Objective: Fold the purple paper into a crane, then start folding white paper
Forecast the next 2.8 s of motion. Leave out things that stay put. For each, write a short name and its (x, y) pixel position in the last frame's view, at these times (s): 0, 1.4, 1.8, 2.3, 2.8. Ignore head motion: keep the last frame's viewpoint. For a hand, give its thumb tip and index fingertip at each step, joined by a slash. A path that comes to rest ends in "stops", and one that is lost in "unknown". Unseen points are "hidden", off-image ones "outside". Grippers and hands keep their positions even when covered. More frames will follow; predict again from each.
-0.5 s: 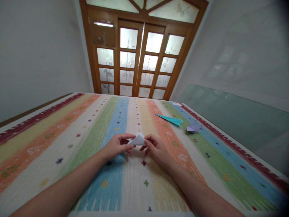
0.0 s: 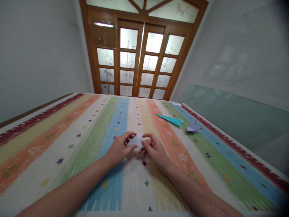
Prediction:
folded white paper: (137, 140) (137, 147) (135, 143) (137, 143) (138, 144)
left hand: (136, 145)/(137, 136) (136, 145)/(139, 140) (137, 145)/(136, 131) (135, 144)/(138, 143) (136, 145)/(139, 142)
right hand: (142, 141)/(142, 138) (143, 150)/(136, 143) (141, 147)/(138, 146) (141, 144)/(139, 139) (141, 146)/(138, 143)

